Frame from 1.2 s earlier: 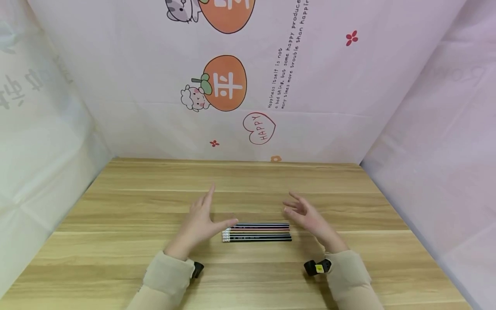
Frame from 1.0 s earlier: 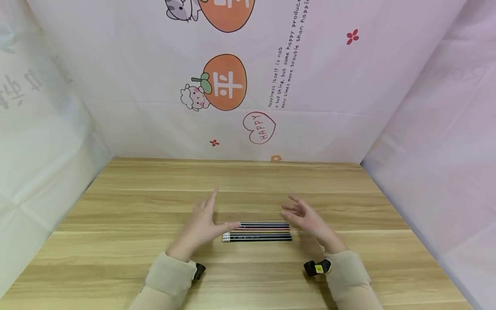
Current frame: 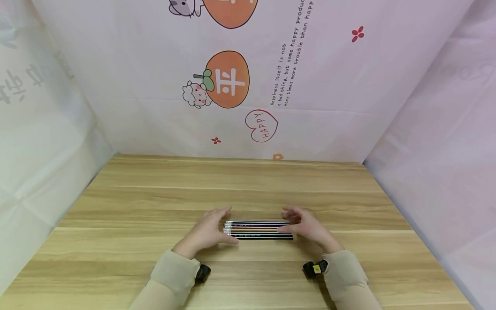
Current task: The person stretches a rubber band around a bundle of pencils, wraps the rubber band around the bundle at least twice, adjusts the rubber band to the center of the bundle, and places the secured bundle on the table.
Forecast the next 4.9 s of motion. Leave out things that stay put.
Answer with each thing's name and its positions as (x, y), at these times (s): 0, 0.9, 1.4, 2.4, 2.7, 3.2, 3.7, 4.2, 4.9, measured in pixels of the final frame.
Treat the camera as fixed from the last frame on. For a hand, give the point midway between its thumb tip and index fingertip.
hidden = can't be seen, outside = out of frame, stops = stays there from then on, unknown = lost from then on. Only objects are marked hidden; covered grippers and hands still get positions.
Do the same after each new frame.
bundle of striped pencils: (259, 230) (258, 231) (258, 231) (257, 229) (258, 230) (258, 228) (258, 227) (256, 221) (257, 215)
left hand: (240, 223) (238, 233) (237, 232) (237, 231) (237, 233) (237, 233) (234, 235) (238, 229) (241, 220)
right hand: (285, 218) (287, 231) (287, 231) (286, 229) (287, 230) (288, 233) (290, 234) (285, 228) (285, 213)

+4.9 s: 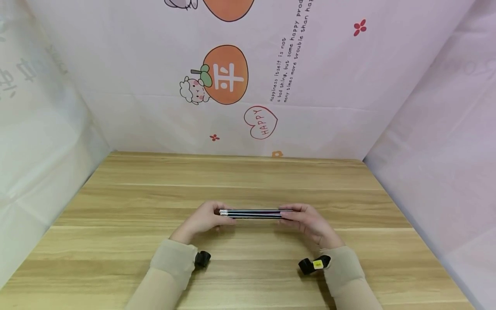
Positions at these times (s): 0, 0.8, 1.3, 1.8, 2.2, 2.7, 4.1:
left hand: (240, 219) (246, 209) (247, 210) (244, 208) (245, 210) (244, 210) (241, 207)
right hand: (284, 212) (285, 210) (286, 211) (299, 205) (310, 203) (316, 213) (312, 202)

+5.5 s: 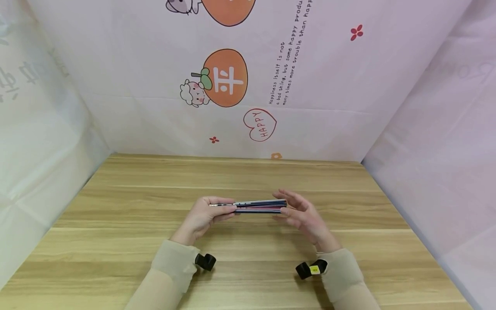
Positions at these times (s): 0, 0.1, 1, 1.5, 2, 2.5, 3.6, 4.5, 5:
bundle of striped pencils: (249, 207) (249, 207) (254, 209) (256, 209) (263, 216) (260, 206) (256, 200) (257, 207) (258, 207)
tan rubber band: (286, 205) (284, 205) (278, 208) (280, 210) (287, 218) (284, 202) (286, 197) (282, 206) (282, 206)
left hand: (240, 206) (240, 206) (243, 207) (246, 208) (250, 213) (249, 206) (242, 198) (246, 203) (247, 205)
right hand: (284, 199) (282, 201) (273, 209) (273, 209) (277, 201) (286, 191) (298, 188) (279, 206) (279, 206)

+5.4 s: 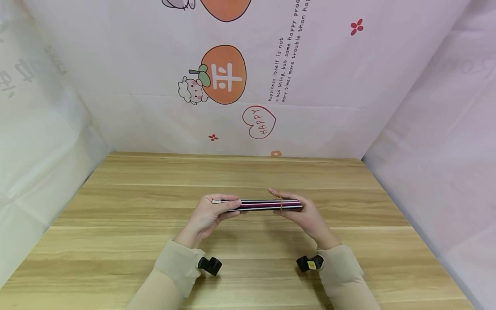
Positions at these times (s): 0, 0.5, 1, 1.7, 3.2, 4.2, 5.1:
left hand: (245, 203) (245, 203) (246, 204) (244, 203) (243, 196) (239, 194) (236, 198)
right hand: (277, 203) (278, 204) (280, 204) (283, 201) (304, 184) (287, 195) (294, 200)

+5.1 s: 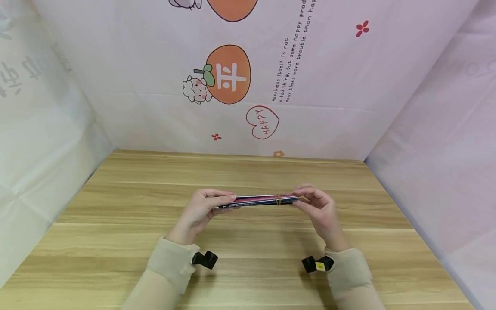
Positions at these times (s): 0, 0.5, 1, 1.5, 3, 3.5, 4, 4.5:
bundle of striped pencils: (253, 201) (255, 203) (257, 205) (260, 207) (259, 210) stops
tan rubber band: (278, 200) (281, 201) (279, 205) (277, 207) (271, 211) (269, 213) (267, 210) (261, 212)
left hand: (239, 198) (241, 200) (245, 203) (246, 204) (255, 209) (257, 208) (252, 200) (249, 198)
right hand: (298, 200) (289, 203) (282, 208) (282, 208) (273, 215) (269, 215) (284, 199) (276, 200)

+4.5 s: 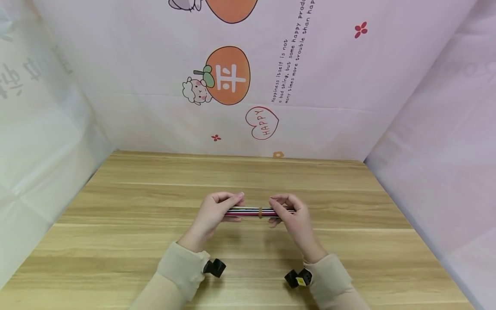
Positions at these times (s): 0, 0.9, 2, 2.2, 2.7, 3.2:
bundle of striped pencils: (257, 212) (254, 211) (249, 213) (248, 216) (248, 220) (248, 221)
tan rubber band: (260, 212) (260, 211) (252, 213) (251, 216) (250, 220) (251, 221)
left hand: (248, 198) (243, 209) (228, 210) (227, 214) stops
right hand: (275, 201) (276, 207) (278, 213) (278, 215) stops

